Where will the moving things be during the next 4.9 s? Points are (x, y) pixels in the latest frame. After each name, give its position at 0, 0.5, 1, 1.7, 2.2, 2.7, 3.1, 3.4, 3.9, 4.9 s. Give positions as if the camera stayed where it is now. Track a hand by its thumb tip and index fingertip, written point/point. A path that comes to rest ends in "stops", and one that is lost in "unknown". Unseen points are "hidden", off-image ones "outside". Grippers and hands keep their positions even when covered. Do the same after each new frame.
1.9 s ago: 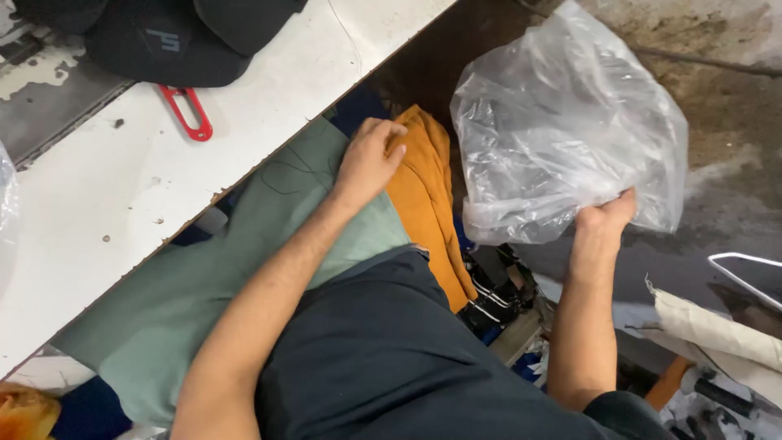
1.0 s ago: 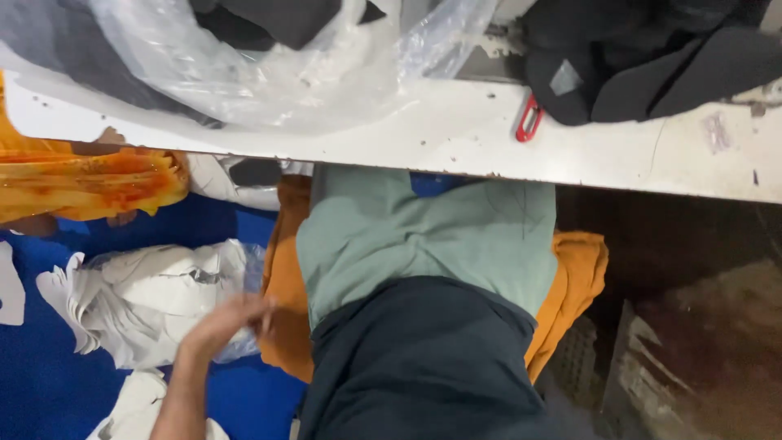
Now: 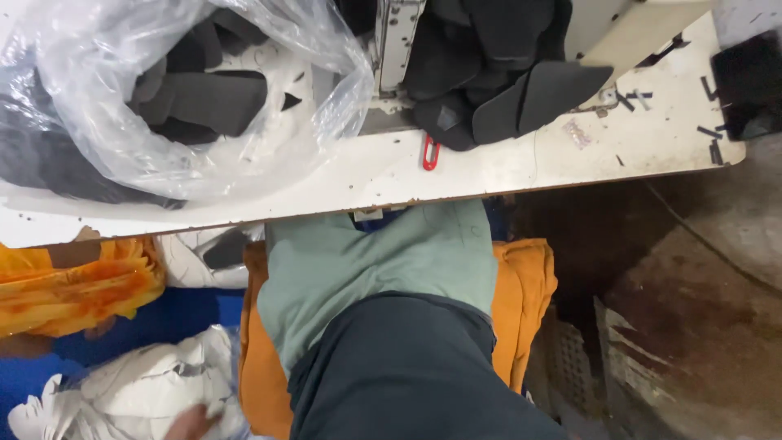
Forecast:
grey foam pad: (210, 101) (219, 104) (208, 126) (408, 174) (391, 156) (385, 151) (371, 149) hidden hidden (364, 155)
black fabric shoe tongue with logo: (562, 94) (562, 94) (562, 94) (562, 94) (562, 94) (569, 94) (655, 91) (395, 160) (358, 163) (395, 162)
left hand: (242, 372)/(236, 373) (253, 145)/(247, 121) (234, 169)/(231, 122) (390, 224)/(383, 180) (378, 189)/(340, 143) (372, 187)/(363, 163) (360, 185)/(365, 175) (382, 210)/(374, 193) (332, 202)/(319, 191) (363, 198)/(365, 170)
right hand: (515, 346)/(510, 343) (481, 221)/(472, 203) (509, 174)/(497, 156) (437, 180)/(431, 157) (469, 168)/(462, 167) (523, 124)/(547, 109) (654, 156)/(655, 157) (432, 209)/(441, 211) (392, 195)/(390, 189) (408, 177)/(397, 175)

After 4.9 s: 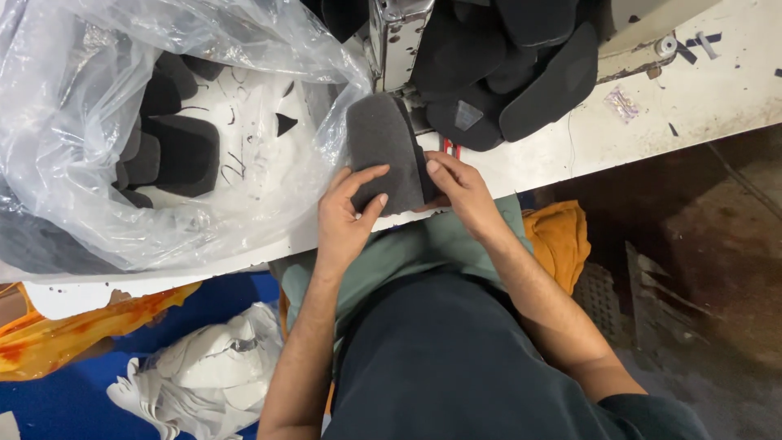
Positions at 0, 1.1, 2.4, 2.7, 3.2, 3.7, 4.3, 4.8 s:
grey foam pad: (384, 154) (350, 89) outside outside outside (313, 31) outside (337, 60)
black fabric shoe tongue with logo: (420, 165) (388, 78) (403, 19) hidden hidden hidden hidden hidden
left hand: (385, 199)/(385, 168) (365, 146)/(351, 82) (324, 44)/outside (312, 3)/outside (346, 65)/(317, 7) (378, 75)/(342, 16) (364, 14)/outside (446, 158)/(360, 74)
right hand: (434, 164)/(420, 157) (412, 92)/outside outside outside outside outside outside outside

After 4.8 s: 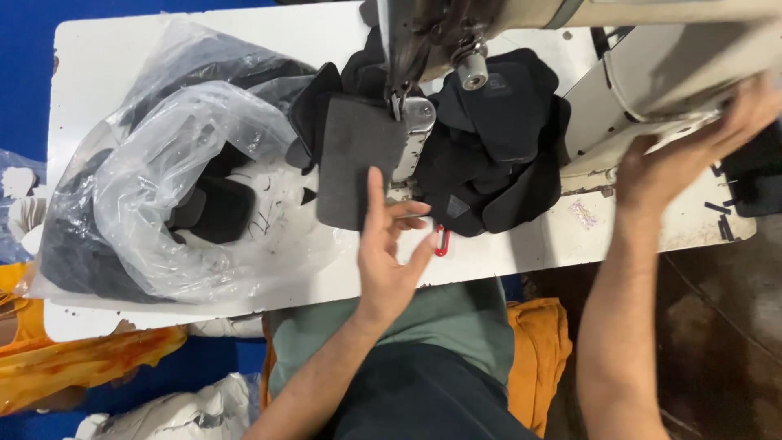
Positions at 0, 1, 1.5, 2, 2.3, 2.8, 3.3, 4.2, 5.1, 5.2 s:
grey foam pad: (358, 161) (356, 99) (355, 121) stops
grey foam pad: (224, 209) (224, 209) (224, 209) (224, 209) (224, 209) (224, 209) (224, 209) (387, 250) (398, 242) (399, 242)
black fabric shoe tongue with logo: (505, 112) (505, 112) (505, 112) (521, 124) (518, 121) (493, 99) (402, 219) (414, 226) hidden hidden
left hand: (432, 235)/(372, 171) (349, 159)/(336, 127) (365, 155)/(371, 133) (367, 188)/(373, 160) (340, 260)/(330, 231) (316, 261)/(301, 238) (386, 238)/(378, 226) (364, 222)/(375, 218) (373, 215)/(384, 207) (373, 217)/(381, 206)
right hand: (658, 108)/(739, 87) (661, 96)/(753, 75) (456, 91)/(460, 74) (456, 123)/(458, 86) (531, 124)/(538, 91) (497, 100)/(529, 57) (421, 229)/(478, 170) (425, 258)/(419, 235) (417, 258)/(410, 238) (417, 257)/(411, 238)

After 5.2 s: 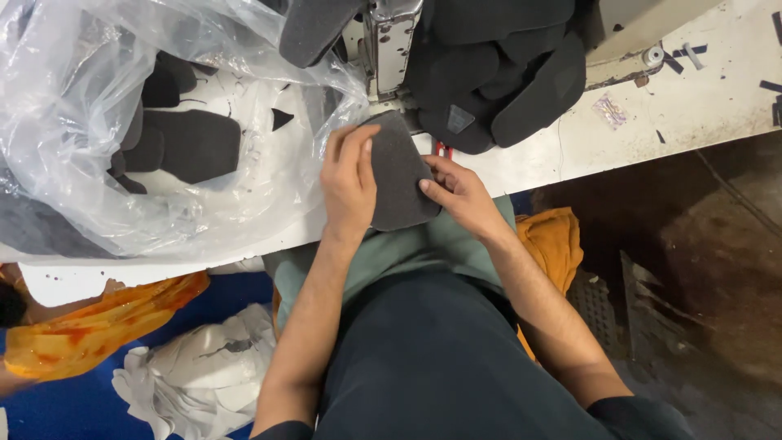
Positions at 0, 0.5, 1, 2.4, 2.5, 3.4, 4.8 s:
grey foam pad: (397, 171) (386, 155) (340, 5) outside outside outside (349, 18)
left hand: (365, 141)/(373, 126) (388, 206)/(386, 166) (354, 76)/outside outside (324, 3)/outside (347, 35)/outside (442, 108)/(392, 39)
right hand: (421, 184)/(413, 162) (426, 172)/(410, 145) (397, 14)/outside outside outside outside outside

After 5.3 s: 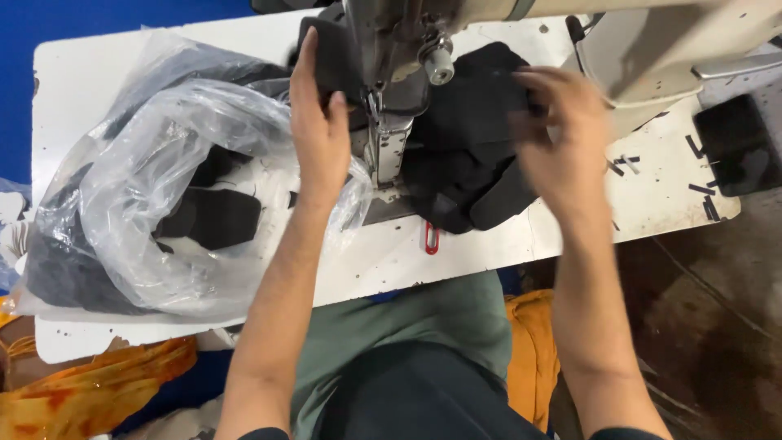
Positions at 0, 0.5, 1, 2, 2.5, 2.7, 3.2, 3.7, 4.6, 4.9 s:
grey foam pad: (338, 61) (362, 78) hidden hidden hidden hidden hidden hidden hidden hidden
grey foam pad: (217, 216) (210, 207) (210, 200) (385, 223) (384, 222) (383, 221) (345, 174) (347, 110) (340, 68) (319, 88)
black fabric shoe tongue with logo: (477, 110) (453, 133) (488, 168) (404, 195) (402, 194) (399, 190) hidden hidden hidden hidden
left hand: (337, 96)/(303, 44) (242, 209)/(224, 180) (231, 216)/(227, 203) (372, 269)/(370, 246) (374, 268)/(372, 245) (372, 266)/(370, 245) (365, 220)/(357, 176) (342, 153)/(349, 113) (344, 116)/(345, 78) (346, 139)/(339, 105)
right hand: (515, 118)/(519, 77) (449, 149)/(454, 71) (536, 199)/(599, 156) (421, 245)/(413, 225) (410, 246)/(406, 228) (411, 244)/(405, 225) (395, 182)/(395, 139) (513, 120)/(514, 80) (671, 106)/(753, 55) (659, 101)/(737, 58)

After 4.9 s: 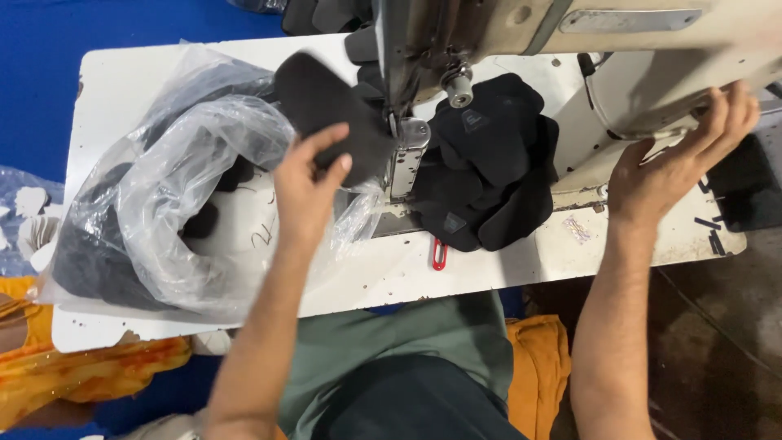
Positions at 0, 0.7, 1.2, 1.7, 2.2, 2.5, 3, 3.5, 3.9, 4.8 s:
grey foam pad: (332, 119) (340, 156) (327, 135) (355, 182) (343, 157) (358, 142) (367, 113) stops
black fabric shoe tongue with logo: (489, 141) (489, 141) (489, 141) (489, 141) (489, 141) (489, 141) (489, 141) (489, 141) (476, 134) (482, 223)
left hand: (354, 165)/(349, 134) (381, 181)/(360, 145) (379, 162)/(350, 122) (436, 257)/(375, 195) (447, 233)/(379, 173) (414, 223)/(368, 173) (358, 164)/(352, 152) (376, 157)/(384, 145) (312, 262)/(305, 244) (222, 174)/(215, 163)
right hand: (643, 136)/(708, 99) (655, 148)/(728, 97) (652, 149)/(716, 92) (634, 121)/(725, 86) (642, 128)/(701, 88) (618, 128)/(684, 125) (471, 275)/(457, 271) (447, 277)/(440, 275) (465, 139)/(491, 97) (549, 206)/(546, 193)

